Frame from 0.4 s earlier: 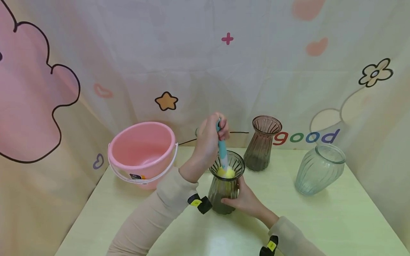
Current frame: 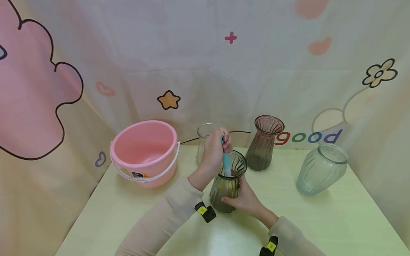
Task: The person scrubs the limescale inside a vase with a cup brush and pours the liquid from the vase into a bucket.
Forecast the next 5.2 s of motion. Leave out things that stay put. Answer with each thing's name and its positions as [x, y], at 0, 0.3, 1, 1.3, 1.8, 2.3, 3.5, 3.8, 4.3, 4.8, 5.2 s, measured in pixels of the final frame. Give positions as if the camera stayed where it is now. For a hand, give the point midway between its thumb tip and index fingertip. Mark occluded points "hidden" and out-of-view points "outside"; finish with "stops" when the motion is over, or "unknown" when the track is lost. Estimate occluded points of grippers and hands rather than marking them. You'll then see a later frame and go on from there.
yellow sponge brush with teal handle: [228, 173] [228, 177] [228, 161] [227, 154] [204, 115] [191, 160] [190, 192] [190, 194] stops
left hand: [225, 137] [226, 142] [227, 121] [224, 109] [190, 41] [200, 105] [193, 153] [195, 160] [195, 159] [202, 156] [198, 159]

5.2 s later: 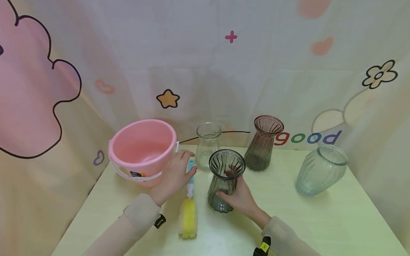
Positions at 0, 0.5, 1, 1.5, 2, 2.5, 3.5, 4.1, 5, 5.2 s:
gray ribbed glass vase: [224, 183] [223, 171] [207, 132] [199, 120] [189, 117] [193, 118] [208, 153] [229, 162] [236, 158] [236, 158]
left hand: [196, 159] [148, 151] [122, 145] [121, 149] [121, 148] [121, 148] [207, 154] [225, 161] [231, 158] [230, 158]
right hand: [224, 175] [222, 166] [209, 135] [189, 122] [181, 124] [181, 120] [207, 147] [228, 156] [235, 152] [236, 152]

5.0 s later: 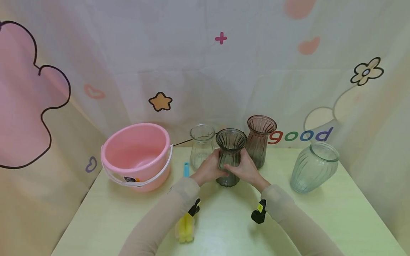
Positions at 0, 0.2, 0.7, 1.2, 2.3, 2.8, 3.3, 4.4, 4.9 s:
red-tinted ribbed glass vase: [258, 144] [258, 144] [258, 144] [257, 144] [261, 162] [258, 183] [231, 190] [220, 191] [221, 190]
left hand: [225, 158] [225, 159] [219, 161] [226, 172] [240, 176] [249, 178] [230, 183] [193, 172] [188, 169]
right hand: [230, 152] [230, 153] [255, 147] [259, 138] [260, 152] [255, 173] [228, 181] [219, 181] [219, 181]

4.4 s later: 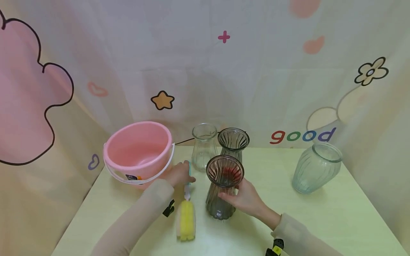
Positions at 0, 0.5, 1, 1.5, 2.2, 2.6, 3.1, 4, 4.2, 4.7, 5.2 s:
yellow sponge brush with teal handle: [187, 196] [186, 196] [181, 198] [178, 178] [202, 132] [219, 150] [220, 158] [220, 186] [219, 175] [216, 169] [217, 185]
left hand: [194, 171] [190, 168] [192, 158] [191, 140] [188, 78] [215, 100] [219, 114] [227, 152] [223, 139] [220, 131] [222, 151]

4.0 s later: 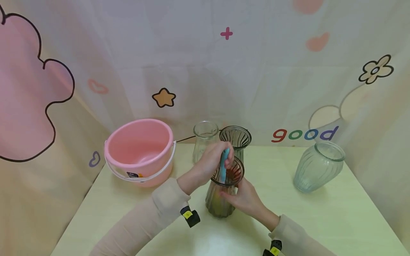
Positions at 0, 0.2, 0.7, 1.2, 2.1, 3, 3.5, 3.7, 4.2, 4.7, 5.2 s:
yellow sponge brush with teal handle: [222, 185] [221, 174] [218, 168] [219, 184] [220, 169] [220, 185] [219, 168] [219, 168] [220, 182] [221, 182] [219, 167]
left hand: [229, 151] [225, 138] [222, 130] [223, 149] [223, 131] [225, 148] [221, 128] [221, 131] [224, 146] [225, 144] [220, 127]

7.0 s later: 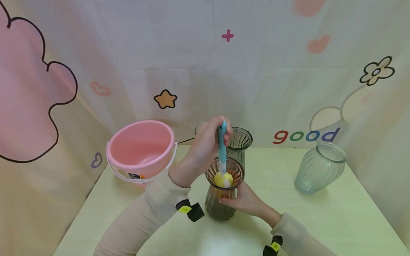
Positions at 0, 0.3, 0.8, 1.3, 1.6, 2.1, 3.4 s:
yellow sponge brush with teal handle: [223, 169] [224, 181] [224, 186] [224, 183] [223, 170] [224, 181] [221, 172]
left hand: [226, 128] [228, 143] [229, 149] [230, 145] [227, 132] [231, 144] [224, 133]

